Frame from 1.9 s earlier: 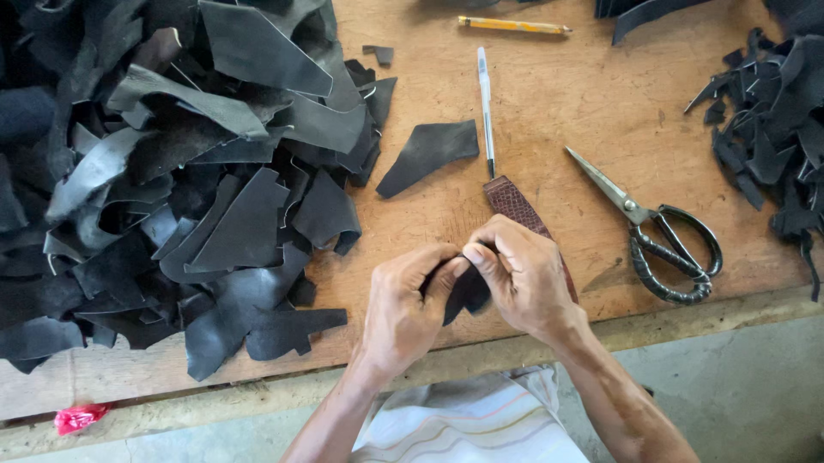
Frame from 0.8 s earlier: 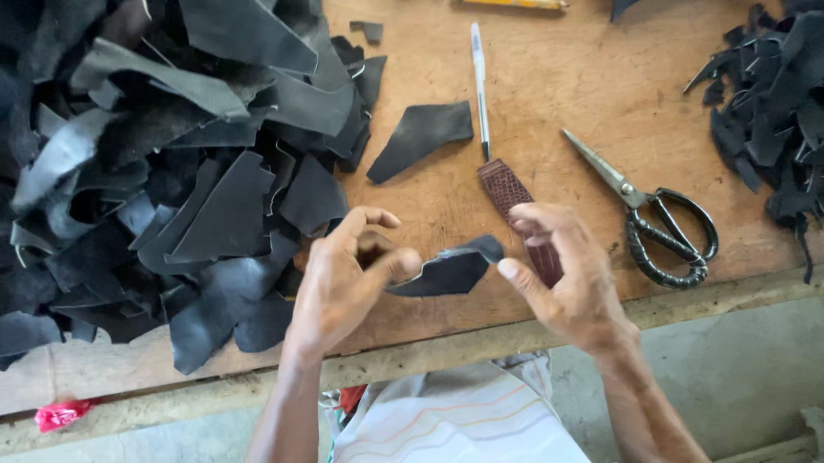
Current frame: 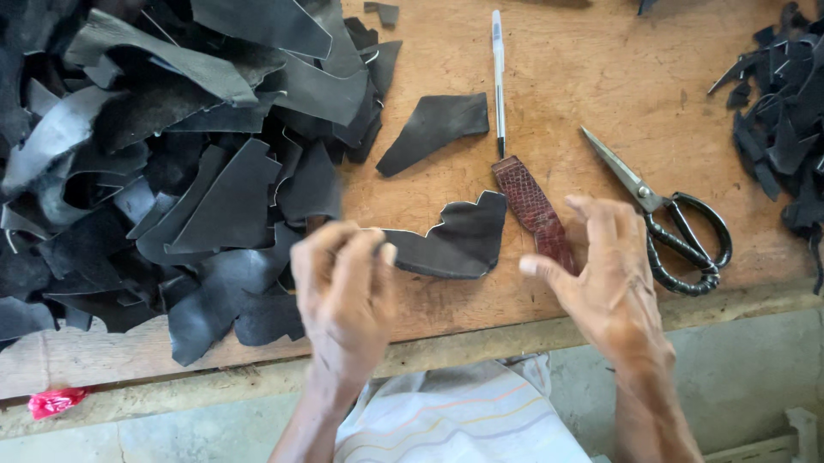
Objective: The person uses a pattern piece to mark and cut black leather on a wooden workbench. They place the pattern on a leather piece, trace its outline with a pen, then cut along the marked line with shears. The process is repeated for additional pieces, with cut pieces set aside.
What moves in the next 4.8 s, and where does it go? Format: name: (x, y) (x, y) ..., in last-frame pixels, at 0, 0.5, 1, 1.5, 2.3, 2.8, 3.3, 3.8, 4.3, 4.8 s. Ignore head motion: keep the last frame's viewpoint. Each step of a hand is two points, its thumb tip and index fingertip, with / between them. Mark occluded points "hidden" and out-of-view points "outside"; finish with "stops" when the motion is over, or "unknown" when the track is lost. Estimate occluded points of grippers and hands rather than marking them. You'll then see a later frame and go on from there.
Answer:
brown textured pattern piece: (538, 219) (606, 227) (512, 241) (502, 226) (491, 238) (533, 246) (530, 271) (508, 231) (489, 236) (493, 234)
left hand: (386, 251)/(373, 233) (495, 339)/(473, 261) (467, 319)/(472, 279) (459, 322)/(468, 278) (459, 320)/(468, 278) (456, 323)/(465, 273) (472, 297)/(466, 238) (463, 314)/(461, 266) (453, 322)/(458, 271) (456, 323)/(461, 271)
right hand: (526, 265)/(576, 196) (618, 269)/(651, 220) (541, 268)/(532, 219) (527, 257)/(517, 209) (512, 270)/(514, 222) (556, 264)/(554, 265) (567, 272)/(572, 247) (526, 233)/(537, 192) (522, 212)/(525, 181) (519, 214)/(526, 180)

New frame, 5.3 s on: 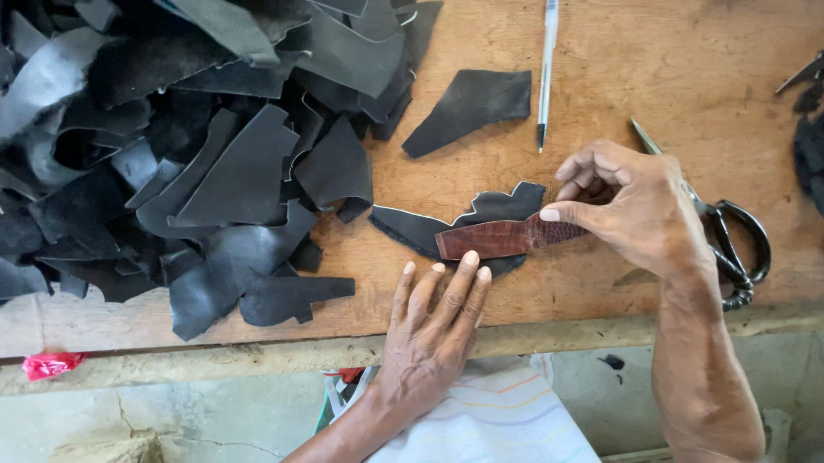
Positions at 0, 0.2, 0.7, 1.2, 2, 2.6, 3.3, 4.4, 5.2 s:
notched black leather piece: (466, 229) (466, 228) (464, 226) (469, 226) (510, 238) (509, 227) (506, 243) (544, 272) (484, 237)
brown textured pattern piece: (523, 235) (522, 234) (524, 234) (525, 232) (607, 126) stops
black-handled shears: (698, 206) (698, 206) (698, 206) (698, 206) (697, 209) (558, 325) (543, 321) (554, 328) (720, 184)
left hand: (471, 322)/(484, 271) (469, 321)/(482, 270) (455, 327)/(479, 271) (475, 318)/(487, 268) (511, 261)/(525, 236) (534, 245)/(529, 219) (528, 263)/(533, 233) (560, 296)/(565, 265) (475, 262)/(489, 218)
right hand: (548, 210)/(562, 178) (547, 211)/(562, 179) (594, 214)/(585, 181) (555, 259)/(552, 206) (702, 276)/(744, 244) (548, 398)/(538, 354) (523, 382)/(527, 364) (531, 358)/(544, 363) (688, 246)/(731, 229)

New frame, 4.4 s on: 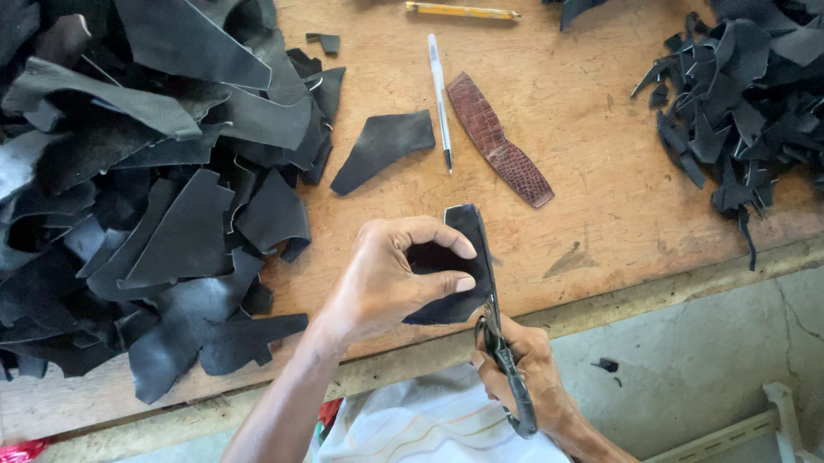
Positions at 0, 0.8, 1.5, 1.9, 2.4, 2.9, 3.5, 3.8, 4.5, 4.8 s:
notched black leather piece: (451, 268) (408, 251) (389, 252) (386, 244) (387, 241) (376, 242) (376, 245) (381, 243) (391, 251) (389, 249)
brown textured pattern piece: (497, 144) (497, 144) (497, 144) (518, 166) (432, 244) (420, 243) (426, 255) (427, 257) (447, 275) (438, 267)
black-handled shears: (493, 324) (601, 175) stops
left hand: (467, 285)/(467, 259) (406, 275)/(407, 233) (414, 295)/(403, 246) (400, 291)/(396, 246) (390, 304)/(389, 269) (405, 320)/(381, 276) (401, 325)/(392, 282) (406, 323)/(392, 273) (405, 327)/(403, 283) (406, 324)/(407, 283)
right hand: (476, 355)/(487, 356) (585, 229)/(616, 209) (521, 246)/(529, 219) (526, 197)/(538, 151) (462, 261)/(439, 227) (458, 250)/(438, 206) (458, 278)/(431, 218) (460, 274)/(450, 229) (478, 291)/(484, 253) (474, 283)/(479, 242)

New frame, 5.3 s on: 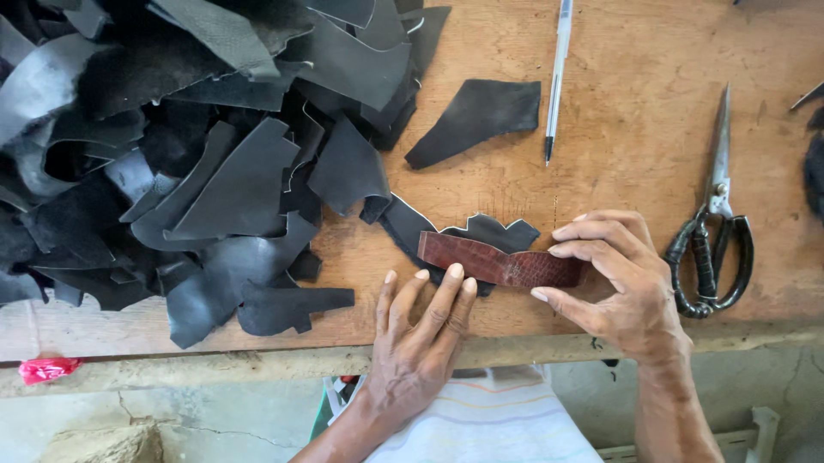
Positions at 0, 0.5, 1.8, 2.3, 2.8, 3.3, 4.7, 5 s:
notched black leather piece: (451, 239) (451, 239) (450, 238) (456, 235) (457, 236) (466, 239) (392, 235) (391, 238)
brown textured pattern piece: (502, 268) (501, 269) (501, 268) (507, 267) (506, 266) (511, 269) (485, 296) (479, 300)
left hand: (460, 331)/(468, 285) (463, 329)/(467, 285) (462, 327)/(466, 281) (463, 331)/(469, 273) (464, 328)/(471, 268) (484, 279)/(476, 270) (462, 295)/(475, 272) (456, 284)/(474, 258)
right hand: (538, 292)/(558, 251) (536, 291)/(554, 250) (536, 290)/(553, 250) (544, 292)/(563, 252) (548, 300)/(573, 246) (519, 279)/(541, 222) (335, 204)/(328, 145) (292, 198)/(260, 147)

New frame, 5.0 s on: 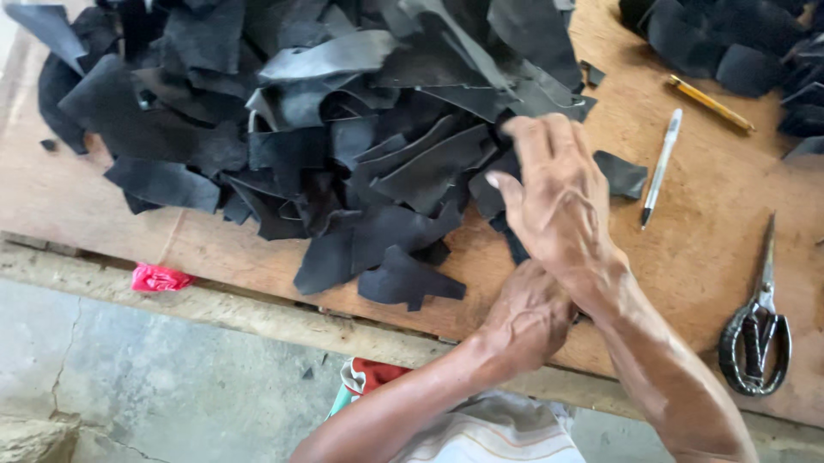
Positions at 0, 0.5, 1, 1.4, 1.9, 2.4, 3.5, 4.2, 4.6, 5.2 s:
notched black leather piece: (518, 247) (513, 239) (508, 230) (514, 232) (520, 236) (521, 236) (606, 270) (623, 258) (615, 260) (616, 260)
brown textured pattern piece: (596, 309) (590, 310) (578, 304) (586, 300) (598, 302) (601, 301) (640, 298) (652, 291) (642, 292) (640, 291)
long black leather piece: hidden hidden hidden hidden (540, 16) (710, 4) (667, 303) (689, 319) (698, 316) (712, 309)
triangular black leather scrap: (431, 171) (435, 179) (445, 187) (473, 200) stops
rounded black leather scrap: (390, 163) (390, 163) (420, 137) (445, 116) (478, 88) (516, 85) stops
left hand: (571, 295)/(592, 277) (586, 283)/(594, 286) (571, 281)/(587, 269) (562, 285)/(578, 268) (573, 293)/(587, 273) (579, 298)/(591, 272) (605, 291)/(618, 256) (611, 287)/(641, 267) (585, 295)/(643, 275) (583, 298)/(644, 272)
right hand: (494, 180)/(507, 133) (427, 166)/(415, 131) (401, 159)/(414, 136) (463, 155)/(452, 126) outside outside (687, 311)/(683, 282) (662, 348)/(702, 286) (659, 334)/(698, 279) (683, 321)/(711, 280)

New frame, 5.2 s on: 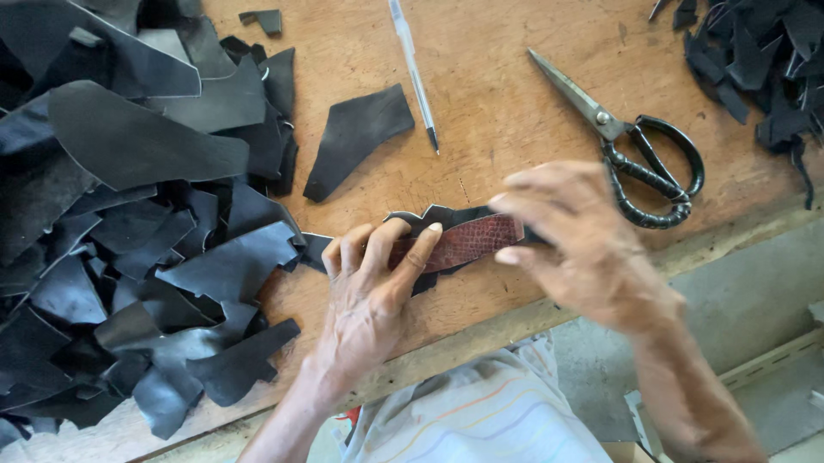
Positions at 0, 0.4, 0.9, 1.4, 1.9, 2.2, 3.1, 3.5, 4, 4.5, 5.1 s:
notched black leather piece: (406, 229) (406, 235) (386, 239) (387, 239) (388, 238) (391, 236) (390, 232) (389, 231) (390, 231) (399, 230) (383, 235)
brown textured pattern piece: (448, 244) (437, 255) (438, 257) (427, 255) (427, 256) (430, 253) (430, 250) (428, 249) (432, 248) (436, 241) (416, 252)
long black leather piece: (515, 229) (509, 236) (509, 236) hidden hidden hidden (488, 236) (487, 234) (514, 230) (527, 219) (501, 225)
left hand: (402, 286)/(433, 229) (419, 266)/(396, 197) (420, 287)/(419, 253) (432, 293)/(420, 256) (429, 295)/(418, 250) (423, 296)/(422, 248) (398, 305)/(418, 241) (403, 297)/(416, 241) (422, 297)/(422, 241) (449, 288)/(455, 240) (447, 299)/(440, 247)
right hand: (499, 254)/(494, 200) (430, 233)/(431, 208) (406, 228)/(397, 216) (444, 239)/(430, 218) (437, 232)/(407, 204) (443, 220)/(414, 193) (477, 273)/(470, 201) (472, 269)/(459, 209) (545, 268)/(533, 174) (535, 242)/(540, 193) (448, 251)/(425, 235)

